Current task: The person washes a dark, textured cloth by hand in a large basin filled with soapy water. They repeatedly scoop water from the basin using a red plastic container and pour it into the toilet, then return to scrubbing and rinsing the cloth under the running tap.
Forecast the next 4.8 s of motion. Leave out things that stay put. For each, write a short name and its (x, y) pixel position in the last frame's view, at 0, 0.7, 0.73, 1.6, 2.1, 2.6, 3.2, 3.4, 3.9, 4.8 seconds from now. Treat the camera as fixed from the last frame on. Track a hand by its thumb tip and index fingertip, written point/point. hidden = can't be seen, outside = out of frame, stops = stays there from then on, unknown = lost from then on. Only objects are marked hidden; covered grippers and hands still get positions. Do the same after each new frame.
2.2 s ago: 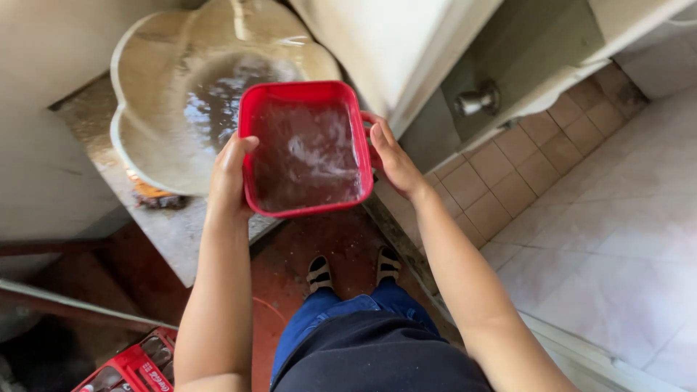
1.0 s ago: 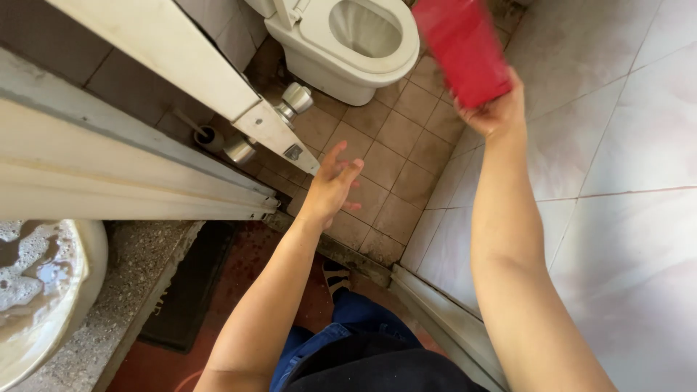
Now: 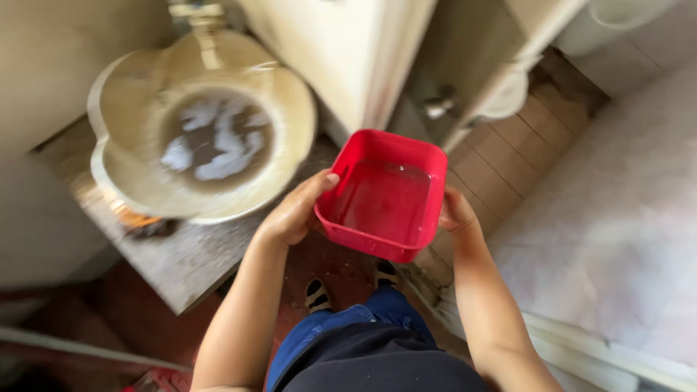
red plastic container: (383, 196) (144, 82) (151, 81) (249, 127) (273, 159) (475, 191) (573, 113) (511, 143) (418, 181) (178, 76)
left hand: (330, 177)/(332, 169) (185, 114)/(145, 88) (191, 113)/(152, 86) (214, 144)/(204, 118) (221, 179)/(213, 148) (461, 170)/(436, 169) (499, 189)/(476, 178) (480, 178)/(451, 169) (403, 194)/(381, 168) (207, 113)/(180, 84)
right hand: (437, 187)/(427, 184) (261, 183)/(267, 181) (262, 183)/(268, 182) (307, 125)/(309, 116) (340, 146)/(332, 131) (503, 185)/(483, 189) (613, 135)/(570, 135) (553, 155)/(536, 158) (436, 218)/(433, 206) (264, 199)/(273, 189)

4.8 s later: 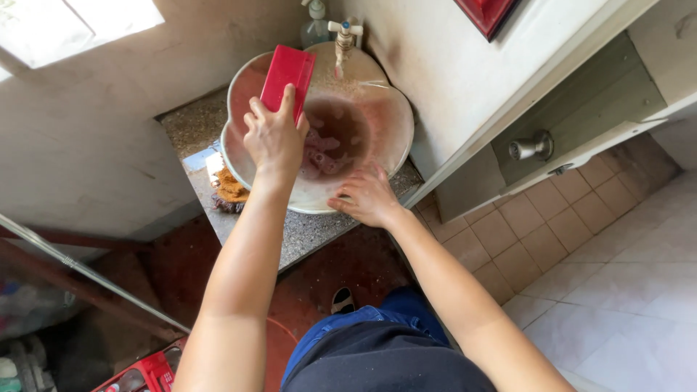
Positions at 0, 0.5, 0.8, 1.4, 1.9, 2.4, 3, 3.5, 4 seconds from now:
red plastic container: (288, 83) (331, 126) (372, 133) (490, 211) (594, 210) (553, 225) (424, 177) (312, 118) (331, 148)
left hand: (301, 118)/(288, 89) (318, 133)/(311, 110) (325, 148)/(316, 123) (417, 214)/(402, 187) (570, 241)/(544, 216) (493, 228)/(469, 213) (379, 197)/(349, 123) (301, 132)/(320, 89) (314, 124)/(312, 111)
right hand: (331, 204)/(337, 196) (350, 196)/(346, 190) (407, 170)/(404, 158) (461, 214)/(449, 204) (595, 232)/(561, 226) (566, 236)/(552, 238) (445, 186)/(433, 163) (360, 215)/(363, 190) (375, 205)/(368, 188)

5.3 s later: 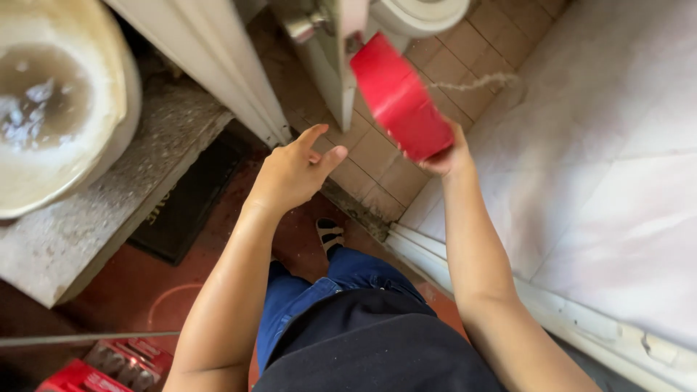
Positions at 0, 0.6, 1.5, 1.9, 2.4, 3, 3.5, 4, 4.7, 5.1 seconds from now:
red plastic container: (401, 98) (137, 152) outside outside stops
dark shaggy cloth with orange backing: outside outside outside outside outside (25, 53) (38, 34) (87, 109) (65, 93) (50, 72)
left hand: (341, 151)/(322, 132) (176, 187)/(128, 127) outside/(25, 153) (83, 169)/(80, 165) (108, 136)/(89, 115) (190, 102)/(171, 81) (194, 92)/(176, 68) (176, 138)/(174, 110) (175, 121)/(154, 101) (141, 114)/(141, 88)
right hand: (455, 115)/(423, 119) (283, 138)/(277, 143) (59, 186)/(41, 155) (52, 117)/(43, 97) outside outside (112, 34)/(79, 14) (212, 115)/(197, 113) (187, 136)/(160, 95) (191, 130)/(166, 87)

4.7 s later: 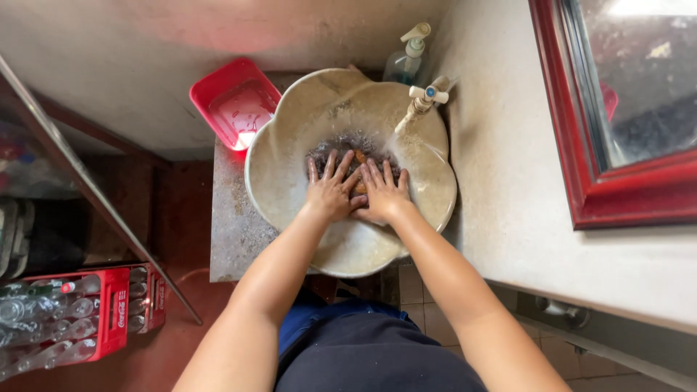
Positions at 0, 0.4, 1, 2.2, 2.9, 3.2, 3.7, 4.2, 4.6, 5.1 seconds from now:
dark shaggy cloth with orange backing: (354, 174) (354, 155) (350, 188) (359, 145) (357, 181) (361, 205) (351, 174) (360, 144) (376, 158) (370, 171)
left hand: (363, 199)/(359, 171) (346, 176)/(360, 158) (354, 216)/(349, 192) (349, 182)/(348, 162) (345, 215)/(347, 204) (341, 214)/(344, 194) (360, 194)/(354, 170) (343, 172)/(356, 153) (361, 193)/(361, 182) (387, 173)/(373, 159)
right hand: (357, 211)/(364, 167) (359, 203)/(370, 163) (364, 207)/(362, 191) (358, 207)/(373, 187) (370, 222)/(364, 187) (369, 201)/(365, 182) (355, 209)/(363, 171) (365, 207)/(376, 189) (379, 208)/(390, 181) (401, 147)/(395, 154)

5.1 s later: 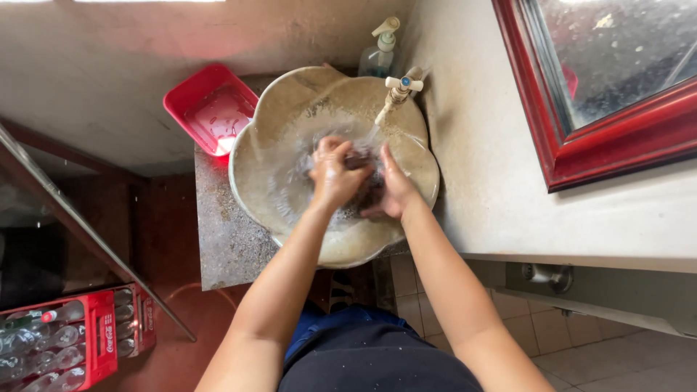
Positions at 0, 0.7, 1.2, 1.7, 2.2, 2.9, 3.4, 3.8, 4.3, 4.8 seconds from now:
dark shaggy cloth with orange backing: (357, 172) (365, 155) (357, 172) (345, 162) (375, 160) (335, 142) (336, 161) (341, 150) (341, 150) (340, 155)
left hand: (374, 173)/(358, 160) (378, 131)/(368, 144) (365, 176)/(354, 146) (320, 167)/(320, 143) (394, 169)/(383, 160) (349, 141)/(335, 137) (346, 170)/(340, 140) (353, 149)/(358, 130) (331, 132)/(327, 94) (345, 163)/(343, 145)
right hand: (385, 146)/(380, 154) (374, 131)/(359, 150) (363, 201)/(370, 168) (362, 183)/(358, 161) (383, 130)/(351, 141) (367, 116)/(392, 110) (368, 134)/(367, 141) (363, 141)/(365, 134) (370, 146)/(374, 138) (365, 178)/(361, 165)

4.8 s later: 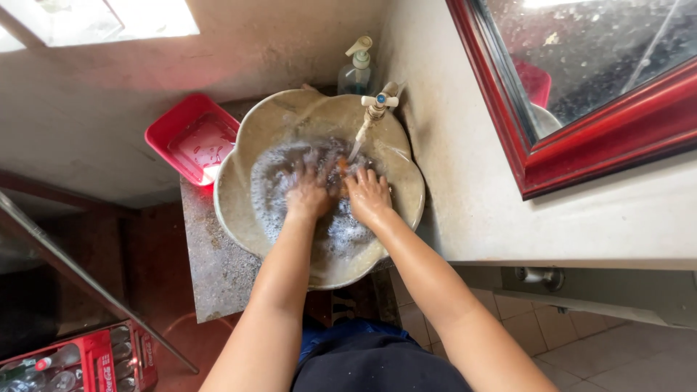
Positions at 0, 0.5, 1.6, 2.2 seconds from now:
dark shaggy cloth with orange backing: (329, 176) (344, 178) (338, 168) (326, 165)
left hand: (333, 184)/(331, 166) (350, 165)/(338, 135) (314, 134)/(298, 129) (320, 147)/(324, 162)
right hand: (356, 196)/(351, 183) (361, 100)/(360, 80) (372, 113)/(328, 135) (325, 148)/(325, 159)

